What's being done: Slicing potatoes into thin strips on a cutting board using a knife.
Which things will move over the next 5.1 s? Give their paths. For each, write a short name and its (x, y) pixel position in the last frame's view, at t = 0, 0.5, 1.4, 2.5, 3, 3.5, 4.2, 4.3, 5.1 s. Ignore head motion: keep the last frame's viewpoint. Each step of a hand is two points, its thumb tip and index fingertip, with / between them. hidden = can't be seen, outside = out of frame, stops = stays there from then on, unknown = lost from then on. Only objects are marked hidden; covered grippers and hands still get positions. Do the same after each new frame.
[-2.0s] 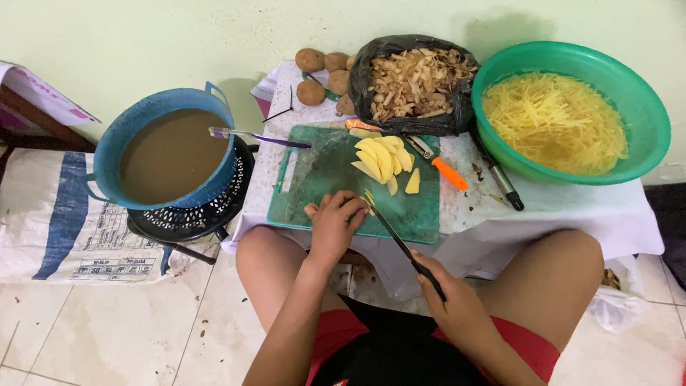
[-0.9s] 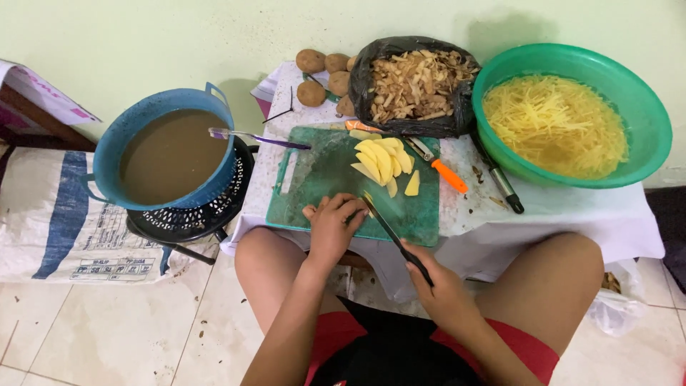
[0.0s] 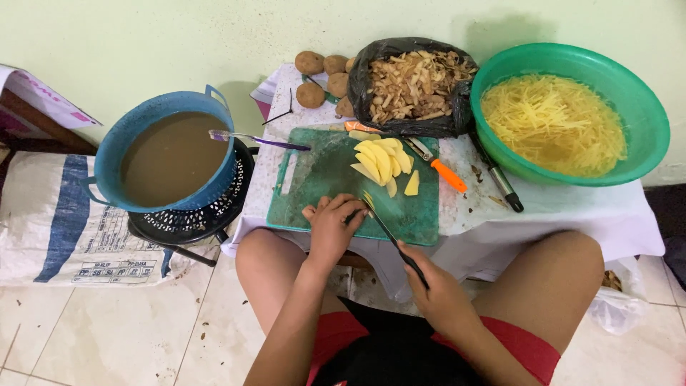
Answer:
black-handled kitchen knife: (394, 241) (396, 240) (401, 249) (422, 234) (599, 120) (605, 170) (606, 107) (617, 97) (634, 151)
left hand: (364, 214)/(364, 209) (363, 215)/(363, 209) (364, 215)/(362, 210) (363, 206)/(361, 203) (366, 208)/(362, 200) (367, 208)/(363, 201) (367, 208)/(364, 202) (368, 207)/(364, 201) (371, 202)/(368, 203)
right hand: (406, 275)/(402, 247) (410, 273)/(403, 246) (417, 285)/(412, 255) (443, 240)/(429, 230) (614, 147)/(612, 123) (632, 188)/(611, 172) (624, 123)/(616, 109) (629, 114)/(624, 101) (665, 163)/(649, 150)

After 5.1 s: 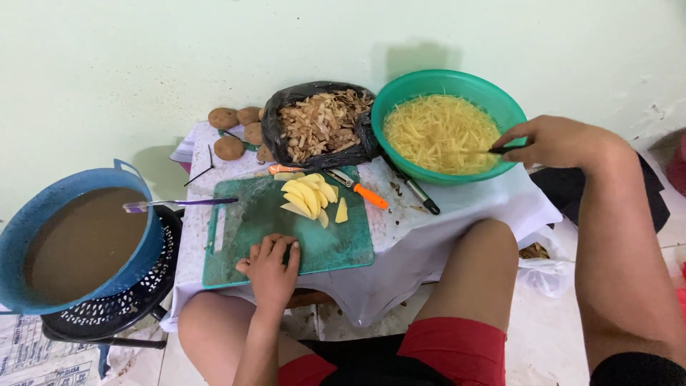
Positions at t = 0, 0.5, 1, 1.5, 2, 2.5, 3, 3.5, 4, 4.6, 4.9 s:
black-handled kitchen knife: (489, 151) (470, 102) (424, 140) (474, 159) (485, 116) (488, 119) (446, 154) (476, 140) (460, 159) (513, 116) (485, 136)
right hand: (508, 157)/(499, 149) (473, 112)/(475, 103) (432, 146)/(428, 138) (497, 154)/(490, 158) (495, 120)/(500, 123) (492, 124)/(500, 123) (456, 160)/(461, 155) (486, 143)/(492, 144) (478, 161)/(479, 164) (525, 119)/(531, 125) (490, 140)/(498, 147)

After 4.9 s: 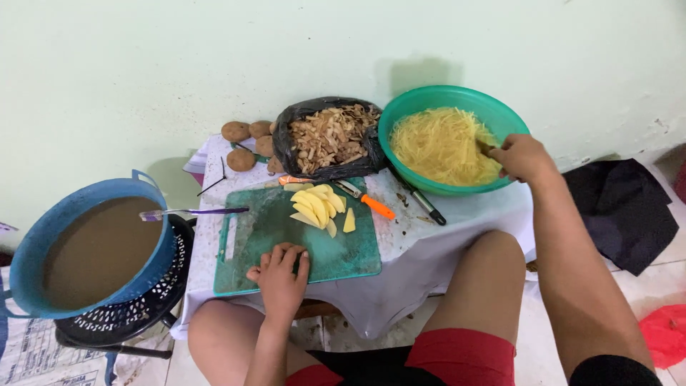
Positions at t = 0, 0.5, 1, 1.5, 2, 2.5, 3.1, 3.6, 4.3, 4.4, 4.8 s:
black-handled kitchen knife: (490, 150) (472, 156) (489, 153) (475, 154) (454, 162) (444, 156) (426, 147) (350, 237) (337, 242) (332, 238) (330, 267)
potato slice: hidden hidden hidden hidden hidden hidden hidden (296, 215) (285, 246) (294, 246) (298, 254)
left hand: (305, 257)/(301, 251) (305, 256)/(300, 251) (305, 256)/(301, 251) (306, 256)/(301, 251) (305, 256)/(301, 251) (304, 250)/(303, 250) (302, 250)/(301, 252) (298, 219)/(294, 222) (284, 249)/(282, 253) (292, 252)/(289, 253) (299, 269)/(291, 252)
right hand: (495, 154)/(502, 161) (486, 155)/(490, 164) (500, 151)/(507, 158) (480, 159)/(485, 161) (465, 162)/(471, 166) (457, 161)/(457, 159) (436, 157)/(440, 154) (364, 251)/(362, 241) (354, 252)/(353, 243) (351, 248)/(349, 239) (344, 281)/(340, 265)

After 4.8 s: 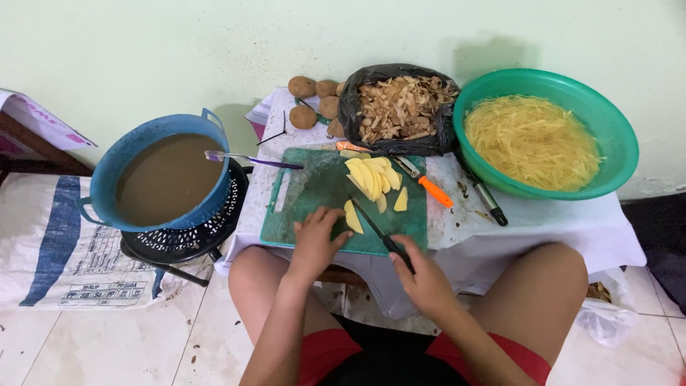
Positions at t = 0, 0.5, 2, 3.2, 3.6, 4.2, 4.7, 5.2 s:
black-handled kitchen knife: (383, 237) (379, 237) (377, 237) (379, 238) (372, 230) (379, 235) (365, 222) (385, 244)
right hand: (395, 255)/(392, 238) (391, 263)/(388, 242) (393, 257)/(388, 241) (391, 267)/(390, 246) (390, 252)/(383, 236) (392, 261)/(391, 240) (380, 240)/(375, 228) (400, 275)/(400, 252)

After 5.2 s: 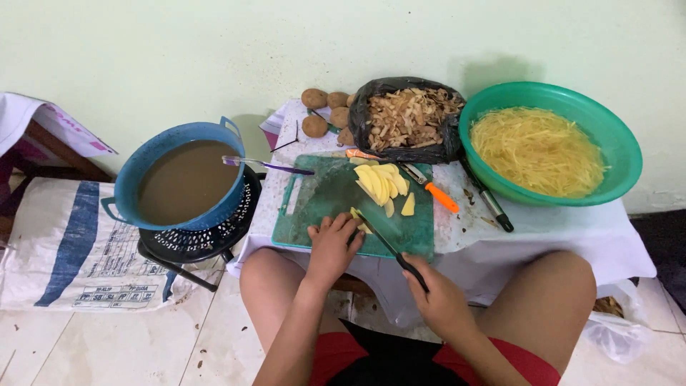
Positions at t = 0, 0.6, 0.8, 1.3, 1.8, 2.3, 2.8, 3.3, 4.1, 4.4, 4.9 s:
black-handled kitchen knife: (392, 250) (382, 240) (376, 235) (390, 245) (381, 241) (397, 261) (387, 248) (375, 237) (384, 247) (377, 241) (385, 244)
right hand: (407, 281)/(406, 259) (393, 267)/(393, 247) (391, 258)/(387, 242) (403, 273)/(402, 252) (395, 269)/(394, 249) (412, 295)/(412, 273) (399, 274)/(398, 254) (390, 255)/(383, 245) (395, 274)/(396, 254) (394, 262)/(388, 246) (398, 267)/(397, 249)

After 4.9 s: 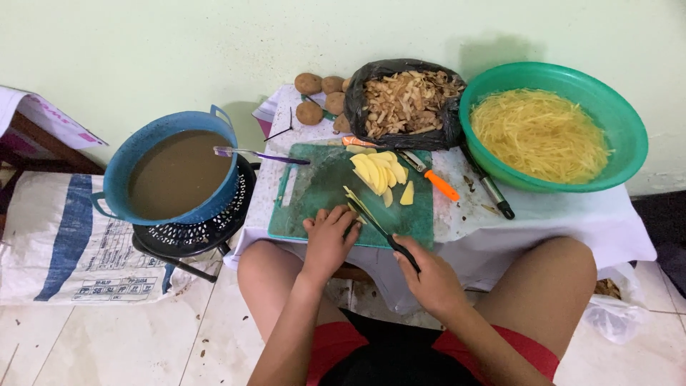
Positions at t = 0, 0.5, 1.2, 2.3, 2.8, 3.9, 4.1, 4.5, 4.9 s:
black-handled kitchen knife: (385, 235) (373, 227) (384, 235) (386, 238) (373, 229) (371, 230) (380, 238) (390, 239) (383, 240)
right hand: (398, 258)/(397, 240) (386, 251)/(386, 232) (397, 259)/(395, 240) (400, 263)/(397, 245) (386, 256)/(386, 235) (385, 248)/(381, 231) (394, 259)/(389, 242) (410, 264)/(403, 246) (400, 259)/(393, 243)

